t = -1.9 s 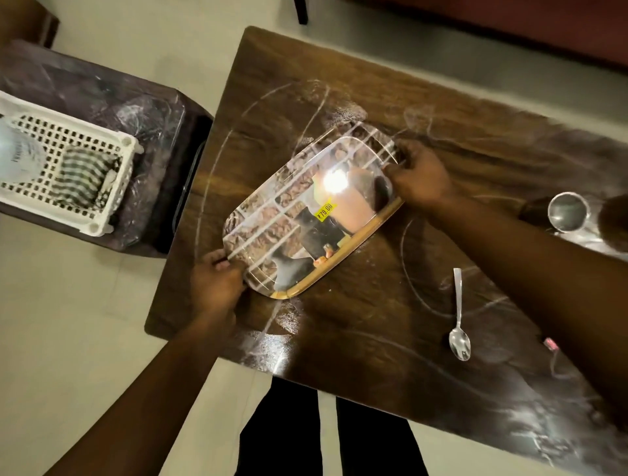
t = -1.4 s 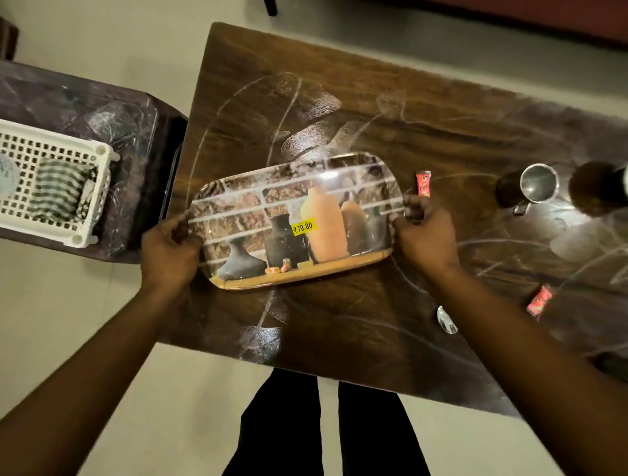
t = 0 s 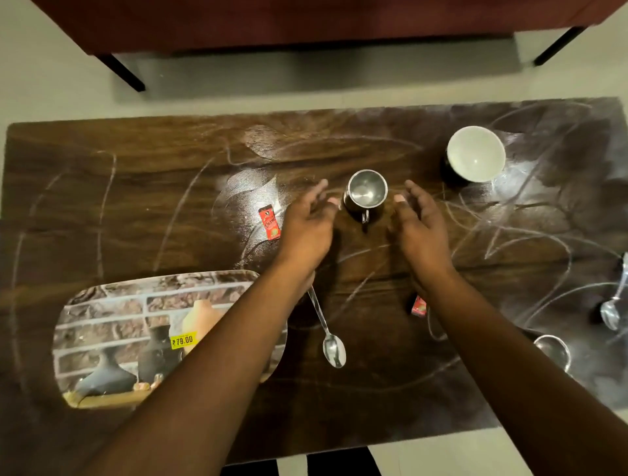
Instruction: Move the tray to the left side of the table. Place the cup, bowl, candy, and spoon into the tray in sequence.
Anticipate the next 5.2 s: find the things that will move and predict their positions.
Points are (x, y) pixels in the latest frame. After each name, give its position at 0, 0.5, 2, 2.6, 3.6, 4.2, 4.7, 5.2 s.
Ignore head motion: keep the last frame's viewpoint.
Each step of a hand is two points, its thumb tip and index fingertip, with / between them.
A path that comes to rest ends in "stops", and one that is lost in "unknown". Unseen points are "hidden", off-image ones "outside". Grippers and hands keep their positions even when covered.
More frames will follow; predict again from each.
small steel cup: (367, 189) (350, 193) (78, 321) hidden (81, 322) stops
small steel cup: (551, 353) (551, 353) (551, 353) (551, 353) (440, 309) (156, 317) (160, 301) (150, 304)
left hand: (340, 202)/(332, 181) (331, 197)/(330, 174) (63, 321)/(40, 300) (433, 331)/(435, 306) (422, 314)/(407, 302) (133, 335)/(145, 326) (142, 318)/(155, 311) (135, 326)/(145, 320)
right hand: (395, 198)/(404, 184) (367, 196)/(357, 188) (116, 307)/(139, 284) (521, 341)/(521, 323) (463, 318)/(452, 298) (147, 320)/(169, 298) (157, 298)/(172, 287) (154, 298)/(174, 281)

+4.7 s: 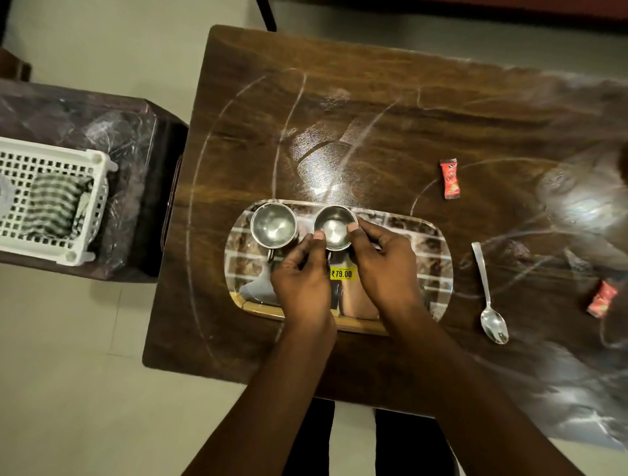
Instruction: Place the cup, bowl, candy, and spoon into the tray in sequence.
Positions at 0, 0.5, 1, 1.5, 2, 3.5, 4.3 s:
white bowl: outside outside outside outside outside (293, 295) (287, 289)
left hand: (320, 240)/(324, 237) (320, 244)/(320, 243) (493, 307)/(498, 293) (616, 300)/(605, 279) outside (260, 296)/(260, 283) (389, 263)/(400, 236)
right hand: (351, 222)/(350, 217) (351, 220)/(355, 211) (573, 300)/(570, 291) outside outside (324, 300)/(325, 295) (465, 227)/(465, 220)

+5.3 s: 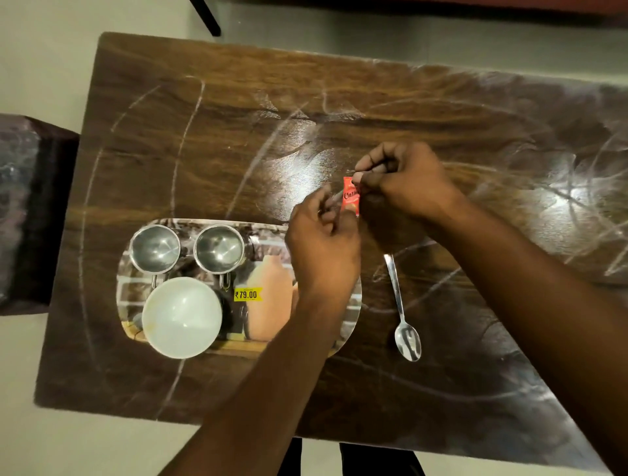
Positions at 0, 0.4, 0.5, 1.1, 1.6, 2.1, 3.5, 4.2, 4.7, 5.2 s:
red wrapped candy: (350, 196) (281, 264) stops
red wrapped candy: (521, 306) (521, 306) (521, 306) (521, 306) (522, 305) (524, 305) (312, 262) stops
steel spoon: (401, 311) (401, 311) (401, 311) (401, 311) (401, 311) (401, 311) (401, 311) (401, 311) (403, 310) (339, 294)
left hand: (338, 215)/(327, 197) (286, 283)/(293, 286) (284, 286)/(291, 289) (290, 280)/(295, 288) (447, 294)/(432, 268) (512, 318)/(510, 300) (309, 281)/(310, 292) (336, 282)/(336, 283) (407, 269)/(405, 240) (324, 288)/(323, 294)
right hand: (355, 183)/(358, 177) (293, 251)/(289, 245) (289, 252)/(285, 247) (293, 245)/(294, 239) (526, 283)/(530, 268) (540, 308)/(542, 285) (322, 248)/(320, 253) (436, 313)/(446, 327) (414, 352)/(418, 350) (387, 317)/(387, 311)

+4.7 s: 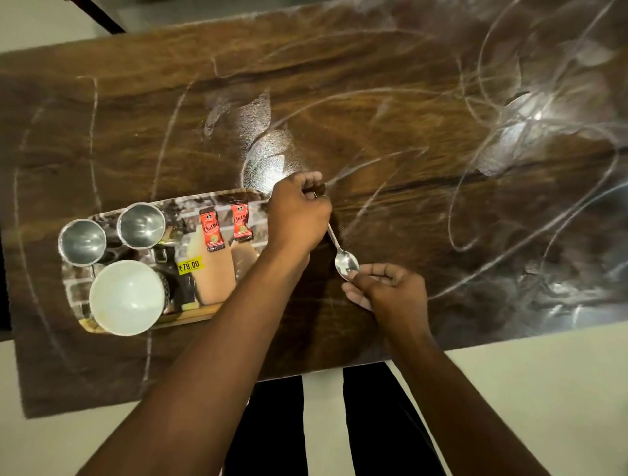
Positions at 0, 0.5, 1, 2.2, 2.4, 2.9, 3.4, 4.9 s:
steel spoon: (335, 240) (265, 239) (233, 257) stops
steel spoon: outside outside outside outside outside outside outside (220, 288)
left hand: (324, 201)/(319, 177) (248, 237)/(248, 242) (222, 259)/(224, 264) (413, 183)/(402, 180) (533, 161)/(523, 155) outside outside/(608, 154) (213, 287)/(221, 289)
right hand: (351, 274)/(356, 272) (310, 246)/(309, 241) (275, 242)/(273, 239) (482, 217)/(482, 211) (608, 223)/(604, 219) outside outside (279, 268)/(275, 264)

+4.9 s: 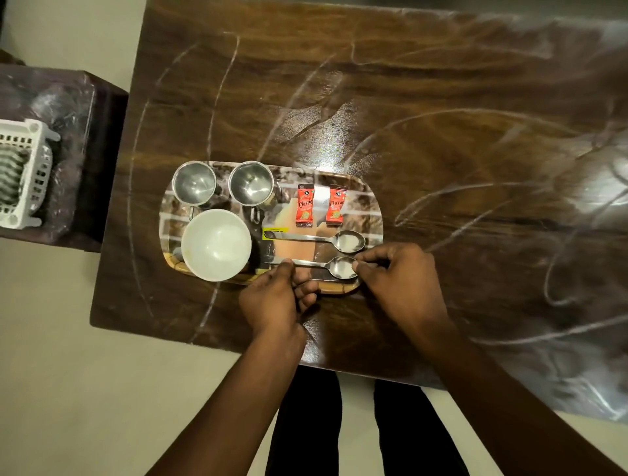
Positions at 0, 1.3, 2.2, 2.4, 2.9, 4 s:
printed serving tray: (272, 228) (279, 227) (177, 174) (173, 170) (177, 161) (165, 155)
steel spoon: (316, 264) (205, 106) stops
left hand: (290, 261)/(298, 266) (164, 218)/(164, 207) (85, 277)/(81, 267) (122, 278)/(121, 271) (158, 265)/(158, 262) outside
right hand: (362, 263)/(358, 258) (378, 231)/(371, 216) (230, 61)/(215, 52) (196, 53)/(177, 49) (182, 58)/(167, 56) outside

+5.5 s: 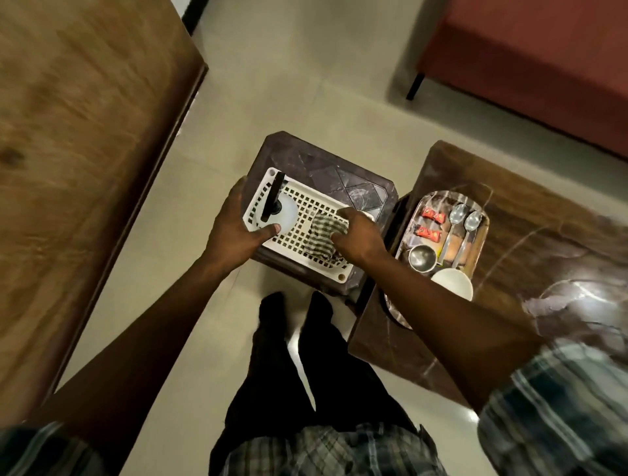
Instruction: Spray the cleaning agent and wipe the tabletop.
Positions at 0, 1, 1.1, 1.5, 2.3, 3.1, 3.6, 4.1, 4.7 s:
spray bottle with black nozzle: (278, 208) (277, 215) (281, 217) (387, 309) outside outside outside outside outside
checkered cloth: (326, 236) (340, 230) (350, 224) (464, 320) outside outside outside outside outside
left hand: (278, 228)/(247, 179) (295, 190)/(296, 183) (306, 195)/(312, 186) (557, 398)/(568, 367) outside outside outside outside outside
right hand: (336, 238)/(340, 214) (337, 244)/(354, 240) (348, 250)/(373, 249) (499, 413)/(537, 422) outside outside outside outside outside

